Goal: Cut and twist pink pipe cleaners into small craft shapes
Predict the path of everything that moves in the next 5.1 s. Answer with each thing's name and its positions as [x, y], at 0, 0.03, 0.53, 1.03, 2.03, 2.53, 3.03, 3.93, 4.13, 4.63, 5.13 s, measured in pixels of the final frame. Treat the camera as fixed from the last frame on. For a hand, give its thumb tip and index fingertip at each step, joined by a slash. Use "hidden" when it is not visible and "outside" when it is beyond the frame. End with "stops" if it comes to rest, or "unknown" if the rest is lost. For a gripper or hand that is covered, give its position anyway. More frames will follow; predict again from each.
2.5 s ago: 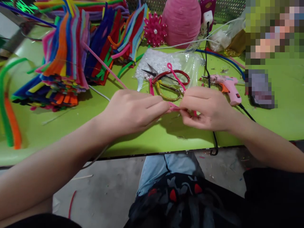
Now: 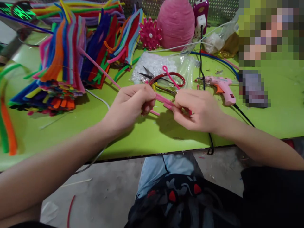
folded light pink pipe cleaner: [164, 101] [164, 102] [160, 104] [161, 108] [158, 106] [154, 99] [156, 92] [154, 90] [153, 89] [160, 103] [162, 102]
left hand: [157, 94]/[152, 105] [158, 95]/[153, 105] [171, 102]/[162, 113] [169, 108]/[164, 118] [168, 104]/[158, 115] [161, 89]/[155, 109] [164, 92]/[159, 103] [165, 94]/[159, 97] [164, 88]/[159, 98] [167, 101]/[164, 110] [165, 106]/[164, 107]
right hand: [175, 109]/[181, 114] [175, 109]/[180, 114] [189, 91]/[186, 90] [252, 62]/[254, 62] [236, 64]/[237, 60] [154, 107]/[161, 111] [160, 97]/[167, 96] [152, 100]/[163, 101] [150, 100]/[163, 100] [159, 93]/[164, 95] [161, 93]/[164, 96]

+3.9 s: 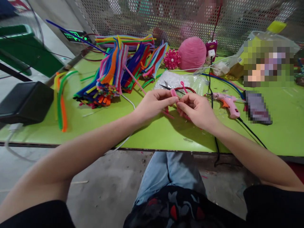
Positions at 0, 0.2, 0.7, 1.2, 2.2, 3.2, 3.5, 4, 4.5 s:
folded light pink pipe cleaner: [175, 97] [175, 96] [178, 106] [179, 107] [179, 98] [179, 104] [180, 104] [177, 106] [172, 98]
left hand: [183, 100]/[177, 102] [184, 95]/[177, 103] [184, 105]/[179, 113] [181, 110]/[180, 110] [172, 106]/[168, 108] [171, 110]/[169, 112] [173, 111]/[169, 112] [181, 108]/[179, 114] [175, 98]/[176, 102]
right hand: [172, 104]/[179, 107] [172, 103]/[179, 105] [178, 99]/[181, 101] [180, 99]/[182, 102] [189, 98]/[185, 97] [189, 104]/[183, 103] [189, 103]/[183, 102] [204, 89]/[198, 86] [223, 103]/[227, 104]

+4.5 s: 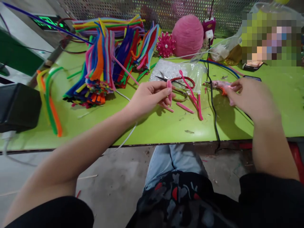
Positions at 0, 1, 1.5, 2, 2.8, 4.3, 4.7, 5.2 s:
folded light pink pipe cleaner: [169, 91] [160, 78] [162, 80] [161, 82] [162, 83] [163, 85] stops
left hand: [172, 90]/[174, 94] [162, 75]/[163, 84] [168, 73]/[166, 84] [168, 73]/[165, 87] [169, 77]/[164, 88] [167, 80]/[163, 90] [169, 80]/[164, 90] [170, 80]/[163, 90]

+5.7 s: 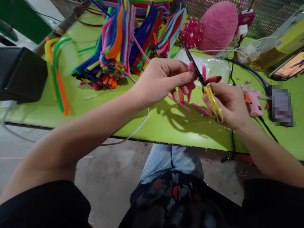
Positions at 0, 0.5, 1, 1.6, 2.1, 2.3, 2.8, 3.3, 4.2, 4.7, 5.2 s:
folded light pink pipe cleaner: [190, 81] [193, 82] [189, 75] [193, 77] [194, 82] [194, 85] [194, 88] [193, 88] [193, 90] [192, 91] [195, 94]
red and yellow handled scissors: [205, 86] [210, 73] [214, 69] [217, 78] [208, 88] [207, 89] [207, 90] [207, 89] [207, 89] [206, 89] [213, 77]
hot pink pipe cleaner with looped end: [204, 72] [225, 84] [241, 79] [206, 89] stops
left hand: [200, 77]/[192, 86] [200, 77]/[191, 83] [194, 68]/[191, 72] [198, 67]/[194, 71] [203, 70]/[195, 79] [207, 69]/[193, 81] [199, 73]/[193, 82] [199, 73]/[190, 84] [198, 76]/[189, 86] [197, 77]/[189, 85] [205, 82]/[192, 88]
right hand: [197, 100]/[216, 107] [206, 79]/[207, 83] [212, 83]/[216, 77] [210, 89]/[211, 95] [198, 99]/[204, 104] [197, 102]/[206, 105] [198, 102]/[207, 108] [200, 97]/[216, 110] [197, 100]/[217, 108] [196, 102]/[218, 107] [212, 82]/[209, 97]

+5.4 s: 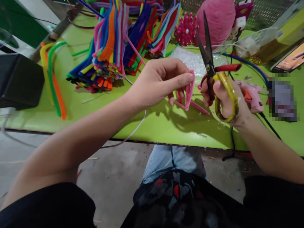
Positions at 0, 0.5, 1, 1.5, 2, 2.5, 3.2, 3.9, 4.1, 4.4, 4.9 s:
folded light pink pipe cleaner: [190, 91] [188, 83] [188, 88] [188, 90] [187, 90] [186, 89] [187, 75] [191, 83] [191, 83] [190, 83] [189, 85]
red and yellow handled scissors: [212, 73] [203, 88] [202, 89] [201, 89] [202, 88] [215, 68] [218, 71] [200, 90] stops
left hand: [201, 78]/[188, 85] [192, 68]/[186, 75] [193, 73]/[188, 79] [191, 74]/[185, 79] [190, 74]/[184, 79] [192, 72]/[182, 79] [187, 72]/[186, 69] [191, 74]/[186, 79] [191, 74]/[186, 79] [191, 74]/[186, 79] [193, 78]/[186, 81]
right hand: [211, 82]/[204, 94] [195, 97]/[203, 104] [195, 98]/[205, 106] [196, 99]/[210, 110] [197, 98]/[212, 108] [206, 78]/[208, 86] [202, 84]/[208, 88] [190, 100]/[198, 107] [185, 107]/[200, 108] [190, 106]/[208, 109] [190, 104]/[206, 108]

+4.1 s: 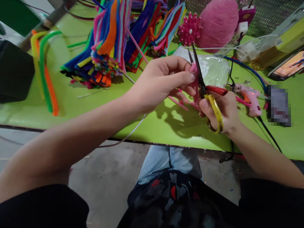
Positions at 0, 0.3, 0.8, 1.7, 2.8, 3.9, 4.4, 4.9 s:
folded light pink pipe cleaner: [195, 84] [195, 83] [193, 86] [193, 86] [190, 86] [193, 88] [194, 87] [192, 90]
left hand: [196, 75]/[191, 79] [196, 75]/[191, 79] [198, 78]/[191, 82] [198, 76]/[191, 82] [196, 71]/[192, 82] [202, 77]/[196, 86] [208, 67]/[195, 83] [213, 69]/[194, 86]
right hand: [188, 108]/[202, 109] [194, 107]/[210, 111] [195, 105]/[208, 110] [193, 108]/[220, 114] [191, 104]/[215, 114] [204, 97]/[209, 111] [202, 101]/[204, 109] [203, 101]/[209, 113]

